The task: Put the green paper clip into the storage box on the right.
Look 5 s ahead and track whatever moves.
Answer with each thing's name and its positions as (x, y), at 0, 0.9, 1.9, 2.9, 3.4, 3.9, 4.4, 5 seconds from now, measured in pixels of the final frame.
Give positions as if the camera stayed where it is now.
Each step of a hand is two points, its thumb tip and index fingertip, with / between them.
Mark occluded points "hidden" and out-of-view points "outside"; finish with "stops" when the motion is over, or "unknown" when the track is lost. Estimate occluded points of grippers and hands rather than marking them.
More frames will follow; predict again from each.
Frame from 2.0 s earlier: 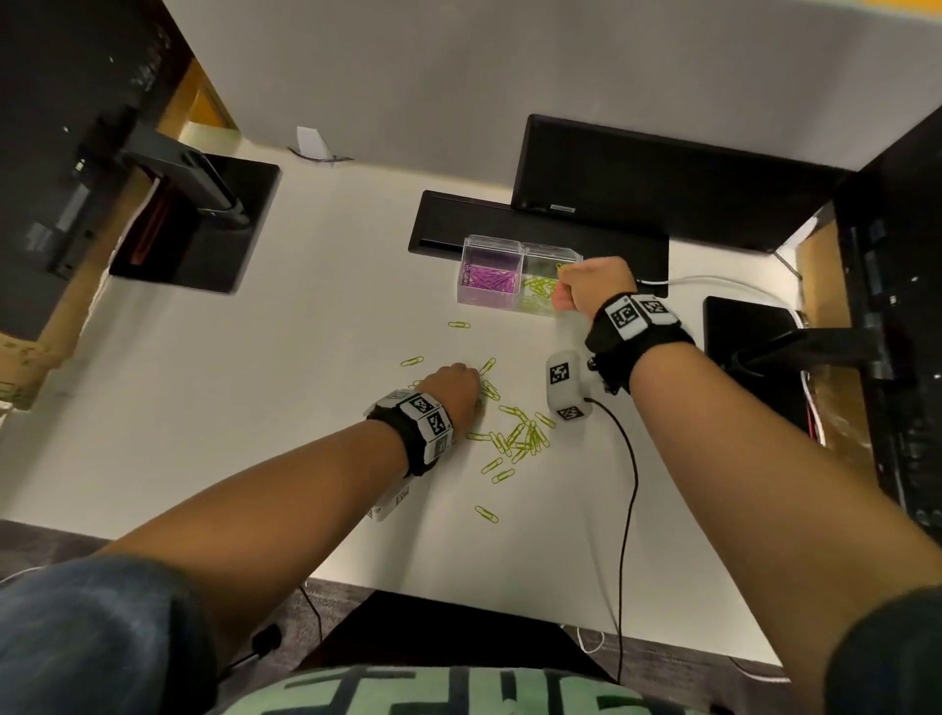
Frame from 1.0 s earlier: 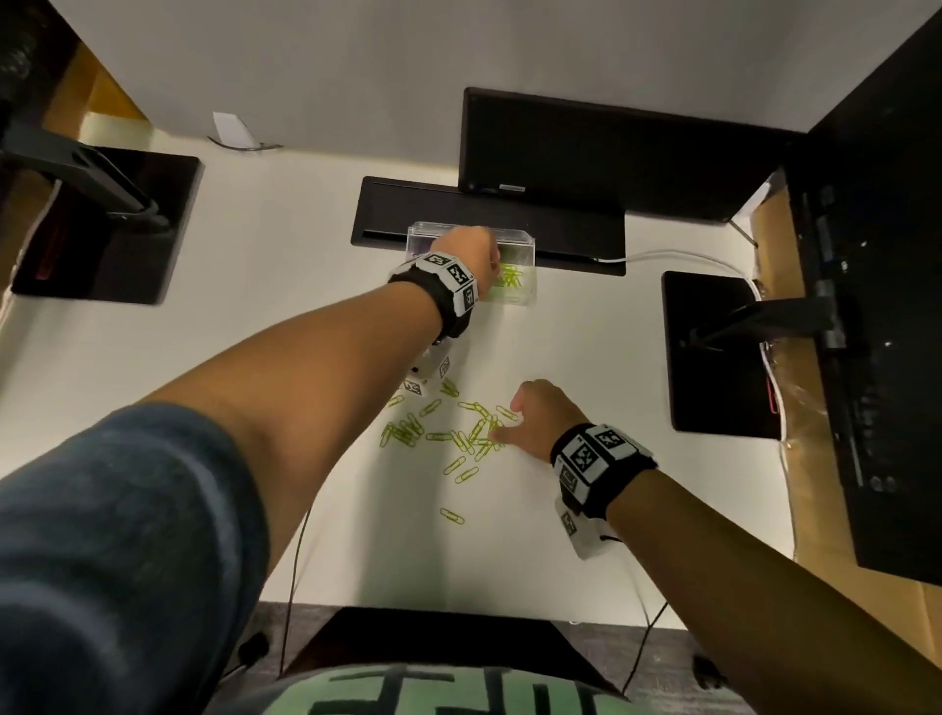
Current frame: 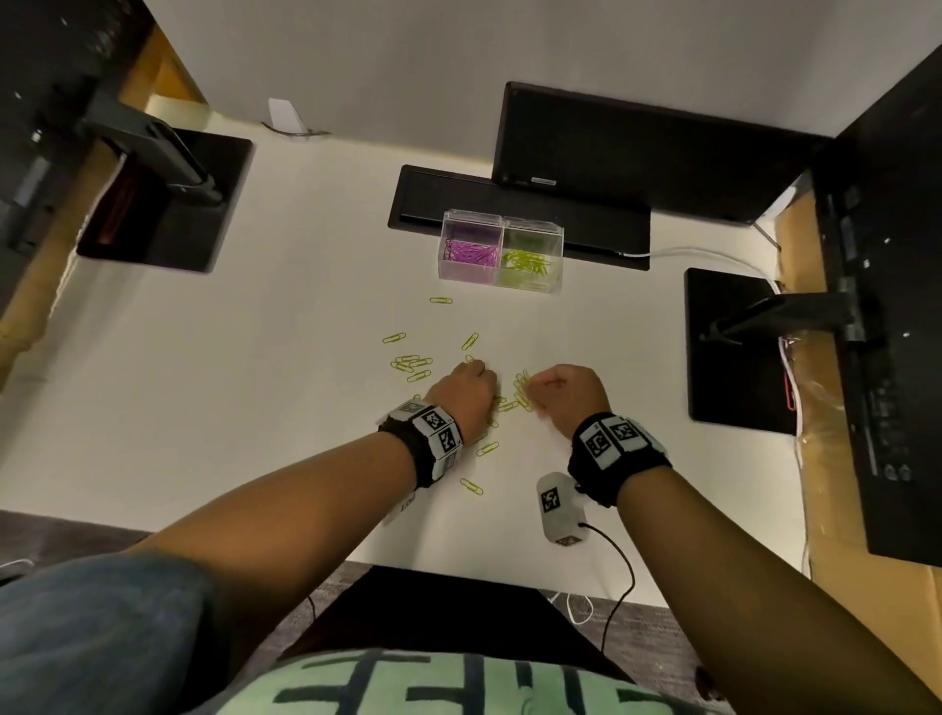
left hand: (482, 400)/(485, 391) (412, 355)/(430, 356) (458, 376)/(447, 374) (518, 241)/(516, 240) (528, 253)/(544, 248) (486, 391)/(484, 390) (478, 381)/(475, 376) (464, 407)/(463, 409)
right hand: (527, 386)/(529, 393) (552, 237)/(543, 241) (485, 374)/(487, 374) (560, 299)/(550, 307) (520, 402)/(524, 388) (528, 396)/(525, 402) (523, 406)/(530, 409) (508, 404)/(524, 415)

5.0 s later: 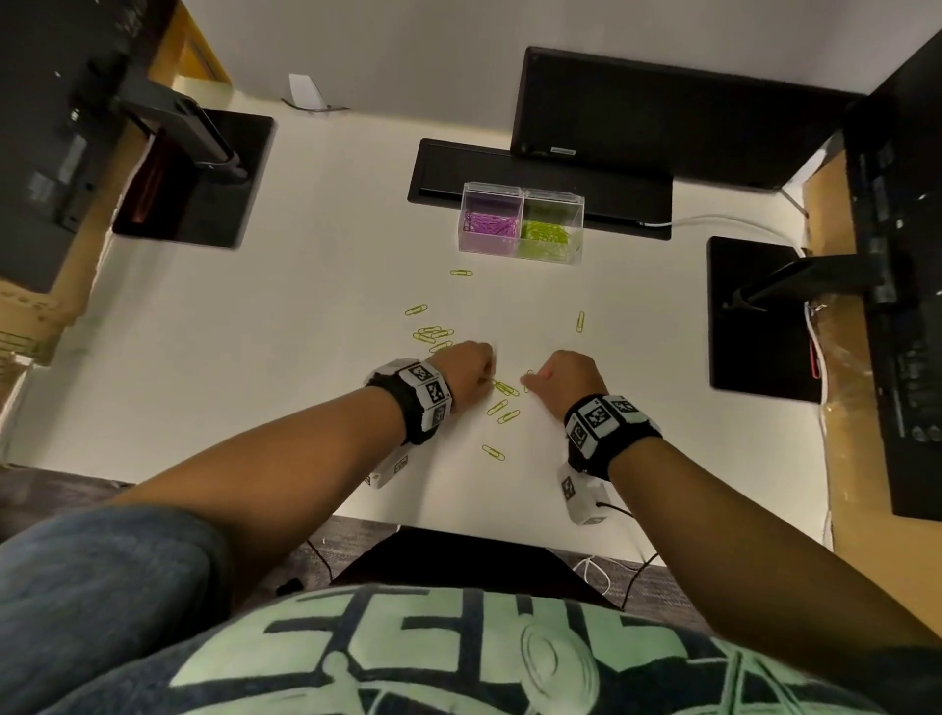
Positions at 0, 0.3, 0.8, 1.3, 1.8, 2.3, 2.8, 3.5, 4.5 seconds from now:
left hand: (486, 376)/(485, 378) (482, 378)/(481, 382) (470, 342)/(493, 342) (499, 383)/(505, 378) (488, 348)/(480, 353) (499, 265)/(497, 275) (554, 216)/(560, 220) (401, 309)/(406, 305) (404, 318)/(416, 307)
right hand: (528, 374)/(544, 384) (528, 372)/(535, 382) (574, 320)/(577, 334) (569, 328)/(568, 331) (519, 385)/(514, 386) (506, 415)/(511, 414) (557, 308)/(552, 306) (553, 211)/(537, 204) (480, 293)/(467, 291)

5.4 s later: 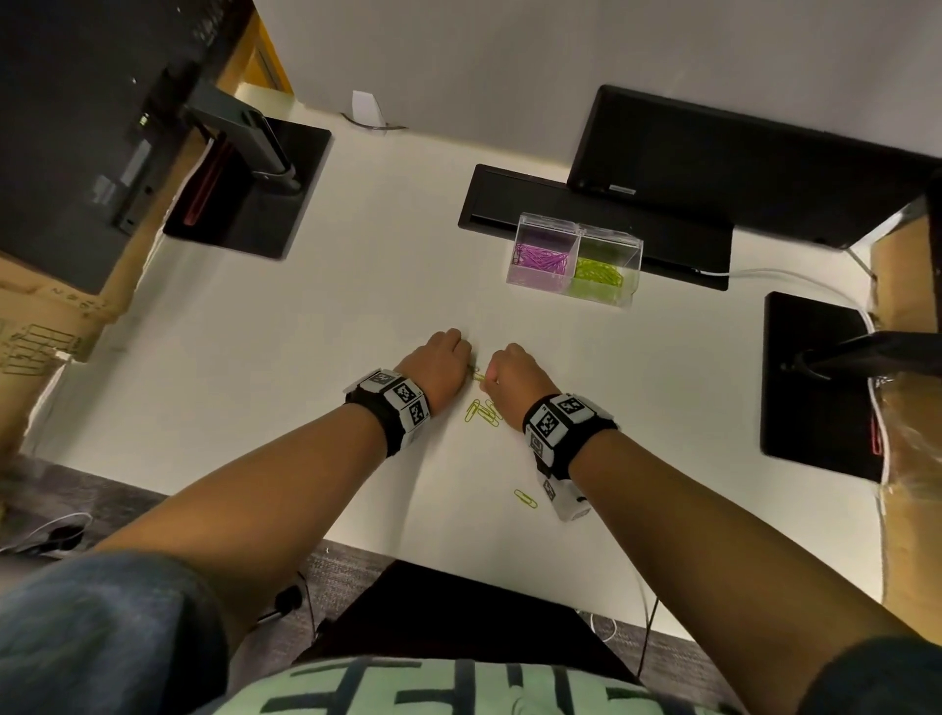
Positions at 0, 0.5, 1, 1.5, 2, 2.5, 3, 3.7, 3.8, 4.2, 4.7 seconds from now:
bunch of green paper clips: (483, 411) (483, 411) (483, 411) (483, 411) (491, 410) (480, 405) (474, 405) (472, 383) (471, 381) (463, 390) (451, 367)
left hand: (466, 360)/(459, 357) (447, 334)/(449, 337) (565, 261)/(567, 270) (566, 273)/(572, 271) (502, 422)/(471, 407) (464, 408)/(460, 403) (460, 407)/(454, 398) (461, 377)/(456, 391) (461, 375)/(453, 388) (466, 385)/(449, 388) (432, 364)/(465, 363)
right hand: (485, 375)/(493, 374) (497, 369)/(493, 367) (571, 369)/(563, 362) (645, 257)/(630, 268) (564, 323)/(553, 321) (497, 403)/(499, 393) (514, 399)/(507, 390) (520, 495)/(532, 487) (522, 492)/(532, 487) (529, 431)/(516, 432) (485, 409)/(485, 406)

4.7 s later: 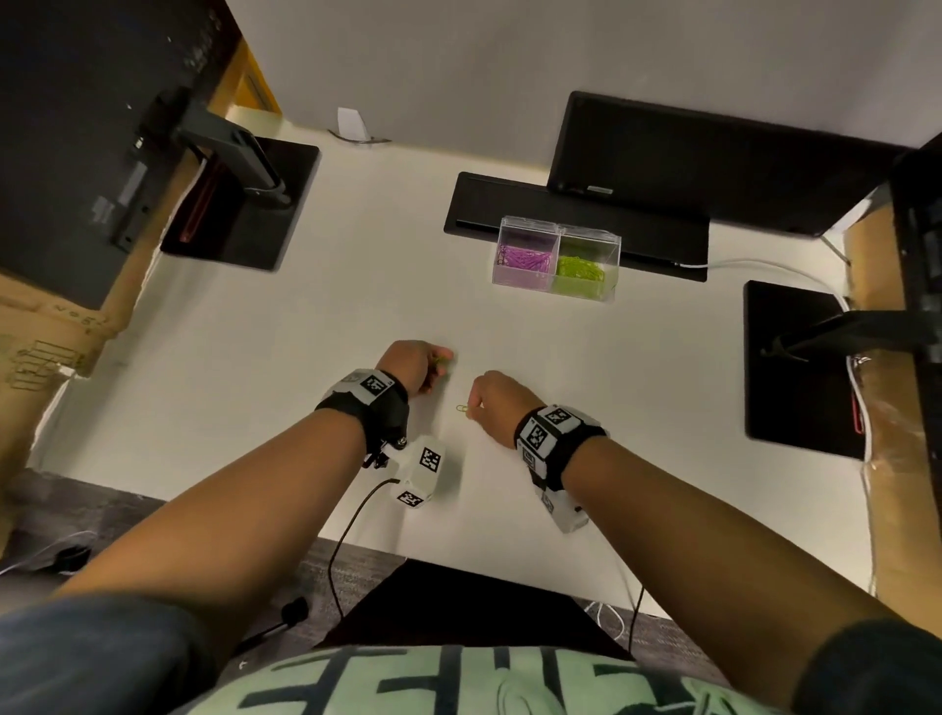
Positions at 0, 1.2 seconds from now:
left hand: (422, 364)/(454, 361) (510, 212)/(505, 207)
right hand: (476, 405)/(476, 403) (604, 253)/(586, 256)

